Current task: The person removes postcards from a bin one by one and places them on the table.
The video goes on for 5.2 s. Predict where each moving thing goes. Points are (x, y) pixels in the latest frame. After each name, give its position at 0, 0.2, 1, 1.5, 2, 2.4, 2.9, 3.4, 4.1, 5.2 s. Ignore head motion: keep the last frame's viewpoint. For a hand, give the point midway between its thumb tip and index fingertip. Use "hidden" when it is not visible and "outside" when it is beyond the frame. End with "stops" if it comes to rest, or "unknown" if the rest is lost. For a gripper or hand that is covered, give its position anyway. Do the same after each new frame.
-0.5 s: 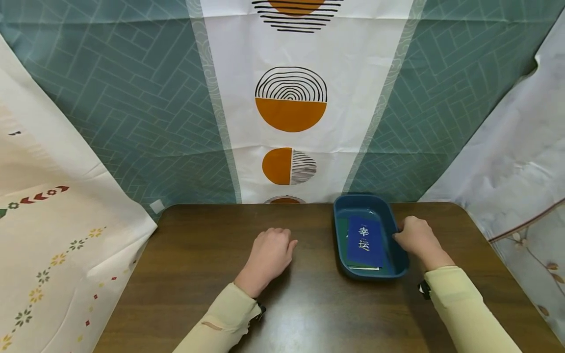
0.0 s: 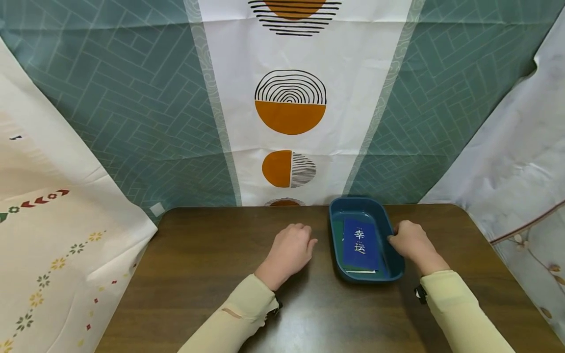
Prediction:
blue postcard with two large characters: (360, 243) (360, 243) (373, 242) (374, 241) (374, 241) (372, 239) (358, 216) (325, 207) (309, 224) (316, 233)
left hand: (309, 241) (323, 232) (366, 238) (364, 236) (367, 239) (361, 232) (349, 215) (309, 205) (296, 227) (301, 238)

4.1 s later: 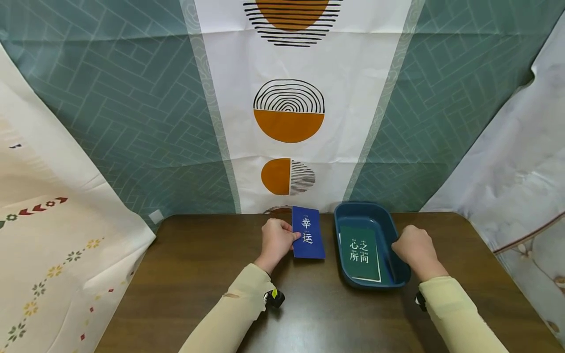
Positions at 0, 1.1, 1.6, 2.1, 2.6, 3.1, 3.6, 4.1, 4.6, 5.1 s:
blue postcard with two large characters: (307, 232) (315, 241) stops
green postcard with four large characters: (359, 253) (359, 253) (359, 253) (359, 253) (359, 253) (367, 243) (367, 245) stops
left hand: (295, 234) (300, 245) (300, 236) (333, 227) (364, 247) (363, 262) (363, 256) (365, 251) (358, 247) (360, 248)

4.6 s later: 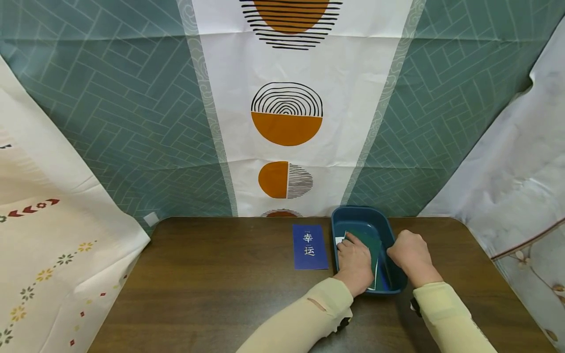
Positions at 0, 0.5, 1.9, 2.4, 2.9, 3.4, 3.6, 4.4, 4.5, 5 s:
green postcard with four large characters: (366, 252) (368, 254) (312, 215) (296, 234) (295, 244) (298, 247) (298, 248) (292, 247) stops
left hand: (356, 252) (357, 252) (299, 222) (283, 238) (282, 248) (284, 252) (284, 253) (282, 250) (282, 246) (318, 226)

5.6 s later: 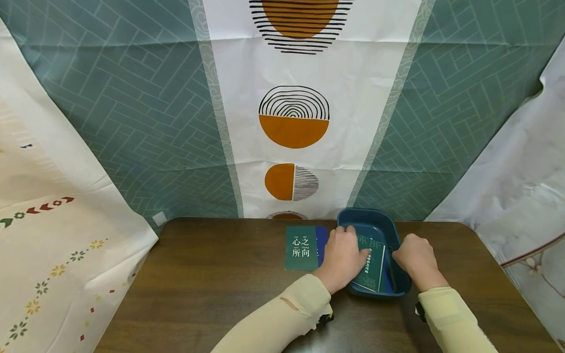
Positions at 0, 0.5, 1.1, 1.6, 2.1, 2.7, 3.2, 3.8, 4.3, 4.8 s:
green postcard with ornamented corners: (367, 262) (367, 253) (368, 254) (374, 256) (374, 256) (374, 255) (368, 256) (344, 236) (313, 222) (294, 221)
left hand: (359, 243) (368, 260) (365, 262) (365, 252) (362, 257) (359, 257) (357, 258) (333, 240) (301, 226) (281, 227)

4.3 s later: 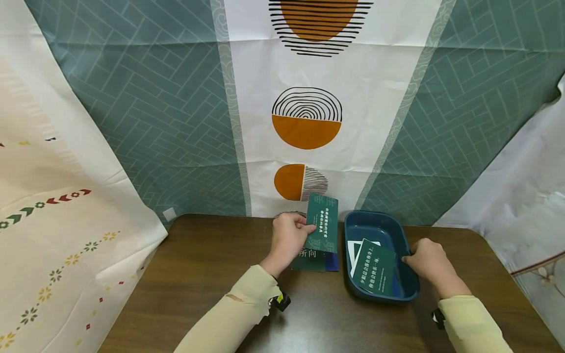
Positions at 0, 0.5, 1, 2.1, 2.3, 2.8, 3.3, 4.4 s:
green postcard with ornamented corners: (322, 223) (303, 221) (294, 232) (299, 245) stops
left hand: (310, 226) (289, 226) (280, 238) (286, 251) (286, 253) (284, 251) (299, 228) (367, 252)

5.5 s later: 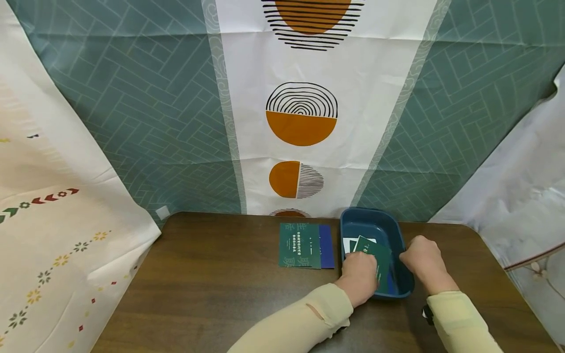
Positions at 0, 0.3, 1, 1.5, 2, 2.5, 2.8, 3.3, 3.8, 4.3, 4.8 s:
green postcard with two lines of text: (373, 262) (374, 261) (377, 256) (378, 255) (374, 248) (364, 240) (353, 229) (320, 206) (296, 208) (280, 226) (282, 240)
left hand: (370, 278) (366, 274) (364, 262) (364, 260) (360, 252) (349, 248) (339, 237) (308, 217) (284, 218) (268, 234) (270, 247)

